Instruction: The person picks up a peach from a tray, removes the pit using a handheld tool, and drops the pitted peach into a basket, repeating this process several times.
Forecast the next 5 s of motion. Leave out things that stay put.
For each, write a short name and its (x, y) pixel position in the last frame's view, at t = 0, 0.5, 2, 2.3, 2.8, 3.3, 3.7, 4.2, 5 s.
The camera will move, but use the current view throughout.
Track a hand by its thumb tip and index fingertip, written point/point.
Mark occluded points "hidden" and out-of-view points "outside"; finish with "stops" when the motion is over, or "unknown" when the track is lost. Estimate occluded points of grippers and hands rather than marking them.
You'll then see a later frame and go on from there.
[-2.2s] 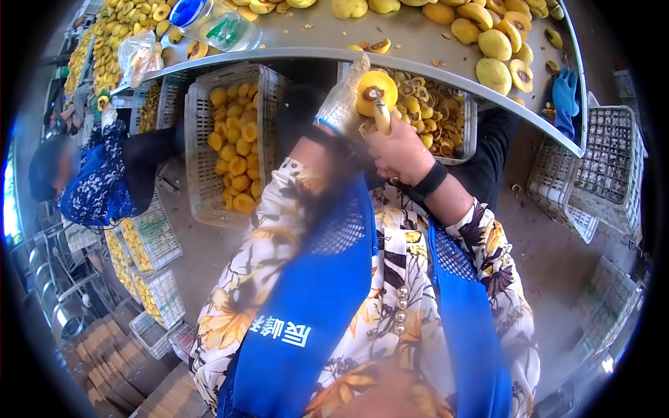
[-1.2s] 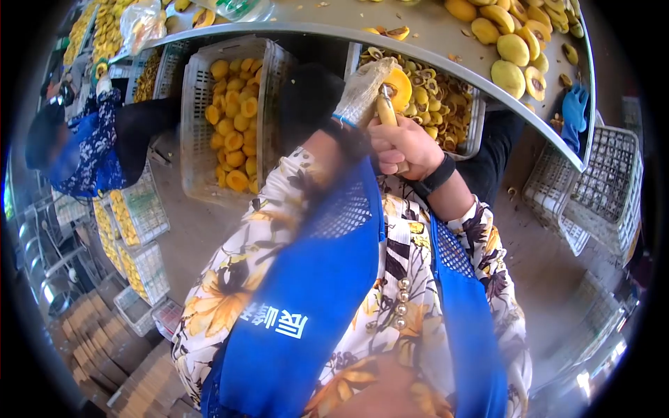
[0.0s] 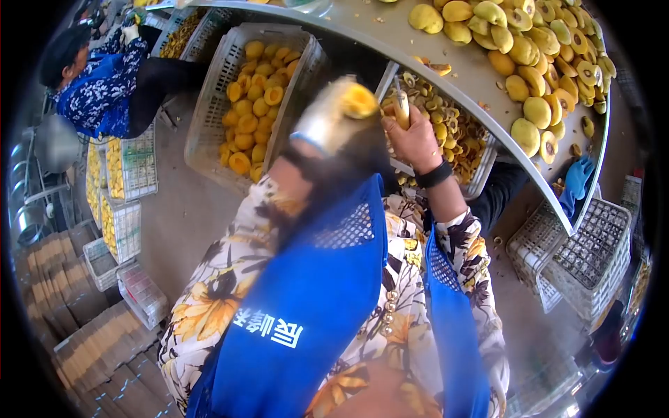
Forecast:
wooden-handled pitting tool: (401, 108) (424, 128) (452, 118) (466, 107) (454, 112) (440, 121) (436, 127) (430, 130) (423, 128)
yellow peach half: hidden hidden (416, 103) (442, 98) (427, 121) (428, 104) (441, 107) (440, 103) (433, 106)
left hand: (363, 107)/(351, 89) (405, 16)/outside (431, 63)/(443, 78) (421, 61)/(444, 78) (436, 95)/(445, 97) (429, 71)/(438, 76) (439, 87)/(444, 83) (444, 80)/(446, 84) (421, 67)/(431, 80)
right hand: (387, 119)/(391, 110) (412, 138)/(421, 125) (426, 132)/(443, 122) (438, 105)/(442, 107) (441, 117)/(446, 109) (425, 132)/(439, 135) (423, 141)/(436, 138) (416, 142)/(419, 142) (403, 147)/(406, 146)

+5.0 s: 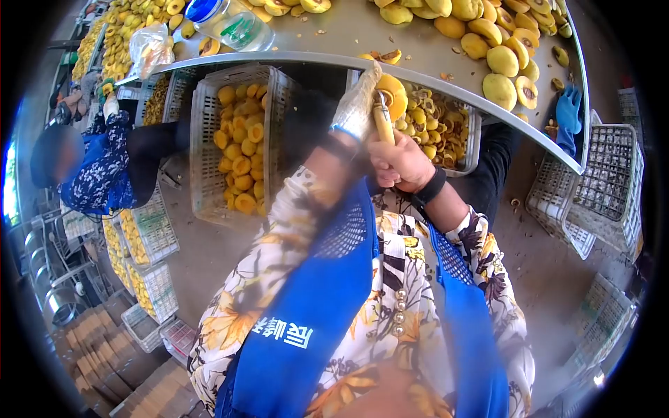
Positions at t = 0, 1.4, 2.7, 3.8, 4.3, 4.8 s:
wooden-handled pitting tool: (384, 123) (499, 157) (427, 112) (430, 97) (430, 103) (426, 119)
large yellow peach half: (500, 92) (511, 84) (418, 91) (410, 83) (423, 87) (405, 101)
left hand: (366, 65)/(381, 73) (516, 80)/(510, 63) (411, 65)/(422, 63) (403, 58)/(413, 51) (418, 62)/(421, 54) (413, 77)/(422, 80)
right hand: (371, 148)/(373, 146) (487, 172)/(494, 172) (426, 133)/(433, 125) (432, 123)/(438, 112) (426, 125)/(434, 119) (424, 144)/(429, 133)

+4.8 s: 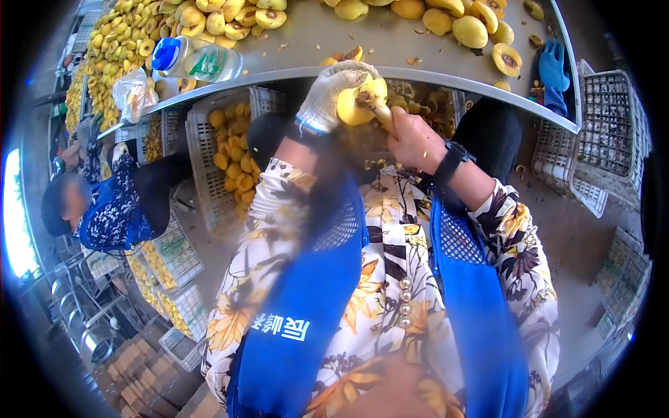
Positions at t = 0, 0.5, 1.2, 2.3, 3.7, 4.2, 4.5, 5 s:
wooden-handled pitting tool: (384, 115) (383, 101) (375, 110) (363, 109) (341, 116) (347, 123) (383, 107) (398, 71)
large yellow peach half: (361, 101) (361, 76) (373, 85) (365, 81) (350, 84) (334, 89) (334, 88) (360, 92)
left hand: (362, 76)/(375, 75) (319, 41)/(355, 48) (369, 61)/(371, 61) (350, 60)/(357, 59) (333, 75)/(330, 54) (312, 72)/(329, 67) (306, 76)/(326, 71) (330, 74)/(342, 70)
right hand: (387, 141)/(390, 128) (371, 132)/(369, 124) (372, 131)/(374, 126) (361, 130)/(363, 124) (336, 144)/(333, 142) (341, 142)/(345, 134) (369, 122)/(372, 115) (381, 89)/(388, 82)

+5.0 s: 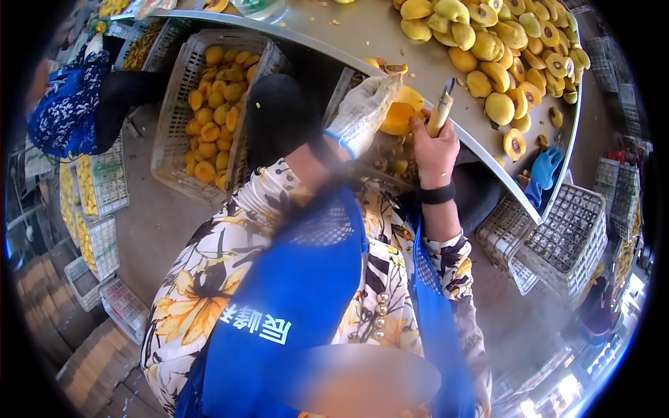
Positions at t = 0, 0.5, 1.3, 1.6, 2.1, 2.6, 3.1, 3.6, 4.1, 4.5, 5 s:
wooden-handled pitting tool: (440, 112) (440, 115) (430, 130) (417, 136) (411, 138) (407, 151) (404, 148) (404, 144) (449, 154) (480, 127) (486, 157)
large yellow peach half: (401, 111) (397, 120) (390, 112) (392, 111) (391, 114) (387, 133) (328, 110) hidden hidden hidden hidden
yellow peach half: hidden hidden hidden hidden hidden hidden hidden hidden (462, 6) (445, 85) (474, 94)
left hand: (393, 82)/(402, 84) (400, 89)/(399, 97) (390, 87)/(393, 87) (393, 90)/(396, 87) (402, 108)/(394, 94) (386, 135)/(396, 117) (321, 111)/(338, 89) (380, 35)/(376, 8) (466, 30)/(471, 27) (456, 78)/(449, 61) (483, 83)/(482, 81)
right hand: (417, 118)/(425, 115) (413, 125)/(417, 119) (419, 137)/(429, 130) (411, 148)/(420, 141) (415, 160)/(421, 151) (422, 168)/(423, 161) (416, 163)/(411, 156) (414, 161)/(416, 154) (443, 164)/(454, 152) (467, 134)/(478, 125) (470, 158)/(484, 154)

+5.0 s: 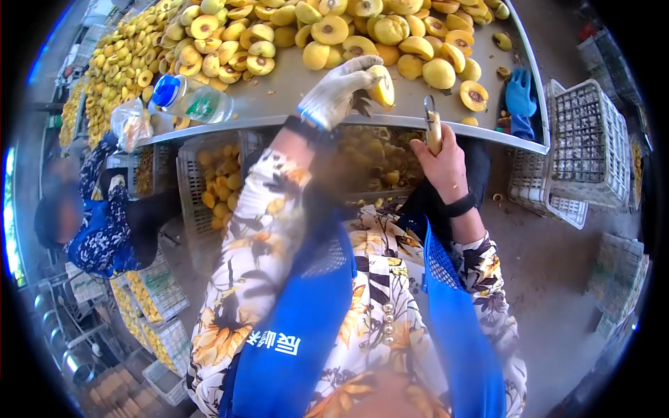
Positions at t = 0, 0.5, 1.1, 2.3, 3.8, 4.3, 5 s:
wooden-handled pitting tool: (433, 130) (367, 146) (366, 154) (336, 159) (361, 102) (350, 133) (344, 146)
yellow peach half: (380, 87) (348, 132) (346, 132) (300, 129) hidden hidden hidden
yellow peach half: hidden hidden hidden hidden (331, 110) (329, 119) (326, 124)
left hand: (375, 74)/(383, 70) (316, 98)/(350, 111) (342, 103)/(355, 108) (278, 112)/(295, 114) (302, 102)/(317, 91) (304, 107)/(316, 98) (318, 108)/(327, 102)
right hand: (417, 140)/(432, 127) (364, 163)/(377, 156) (362, 172)/(368, 166) (332, 183)/(333, 183) (345, 120)/(358, 99) (347, 152)/(356, 137) (338, 163)/(348, 153)

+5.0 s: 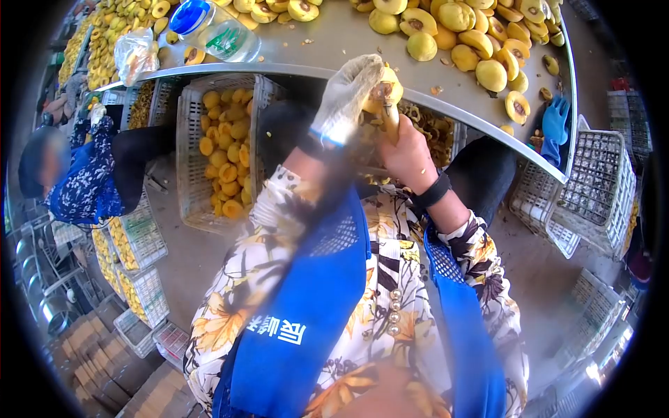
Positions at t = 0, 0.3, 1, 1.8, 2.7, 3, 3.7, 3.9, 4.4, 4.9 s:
wooden-handled pitting tool: (390, 119) (383, 126) (374, 125) (366, 121) (391, 156) (372, 149) (400, 62) (369, 81) (365, 109) (368, 121)
yellow peach half: (384, 91) (382, 98) (376, 88) (367, 87) hidden hidden hidden hidden hidden hidden
pale yellow peach half: hidden hidden hidden hidden hidden hidden (360, 64) (343, 72) (348, 90) (351, 92)
left hand: (381, 71)/(389, 67) (385, 80)/(384, 75) (363, 66)/(376, 71) (344, 63)/(357, 64) (229, 103)/(224, 106) (294, 8)/(277, 7) (337, 64)/(339, 40) (312, 66)/(325, 55) (311, 66)/(346, 68) (332, 61)/(355, 67)
right hand: (381, 137)/(391, 128) (372, 141)/(377, 139) (363, 145)/(364, 140) (358, 139)/(361, 136) (398, 161)/(398, 157) (377, 165)/(378, 150) (370, 69)/(370, 62) (356, 90)/(361, 93) (363, 131)/(376, 126) (360, 140)/(363, 134)

